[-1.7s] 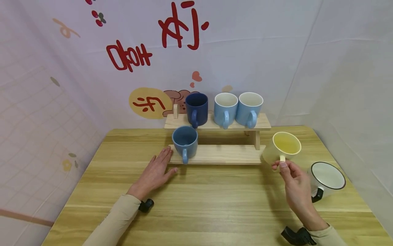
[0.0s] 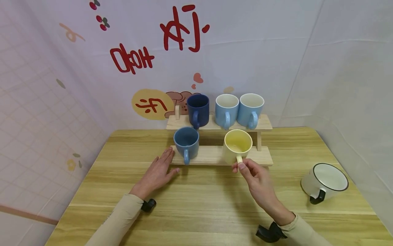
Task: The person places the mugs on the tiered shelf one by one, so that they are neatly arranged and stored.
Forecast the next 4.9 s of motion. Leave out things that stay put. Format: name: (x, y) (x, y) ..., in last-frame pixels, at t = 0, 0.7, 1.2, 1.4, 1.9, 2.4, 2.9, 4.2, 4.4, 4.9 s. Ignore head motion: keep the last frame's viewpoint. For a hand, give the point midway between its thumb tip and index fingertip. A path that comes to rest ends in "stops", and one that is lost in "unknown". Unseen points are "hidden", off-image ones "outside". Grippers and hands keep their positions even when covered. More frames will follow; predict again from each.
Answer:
pale yellow mug: (237, 147) (222, 146) (215, 145) stops
right hand: (237, 167) (222, 163) (215, 161) (214, 160) (213, 158) (218, 157) (240, 166) (315, 190) (325, 193) (337, 199)

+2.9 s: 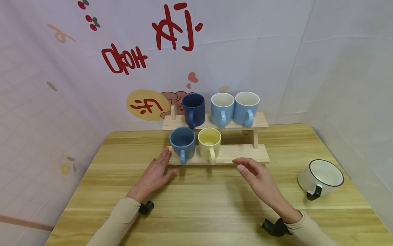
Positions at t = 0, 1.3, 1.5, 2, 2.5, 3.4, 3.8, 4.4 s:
white mug with black rim and handle: (321, 178) (321, 178) (321, 178) (321, 178) (320, 178) (308, 168) (294, 159) (270, 151)
right hand: (237, 165) (311, 187) (321, 190) (334, 195) (324, 195) (311, 188) (299, 180) (276, 171)

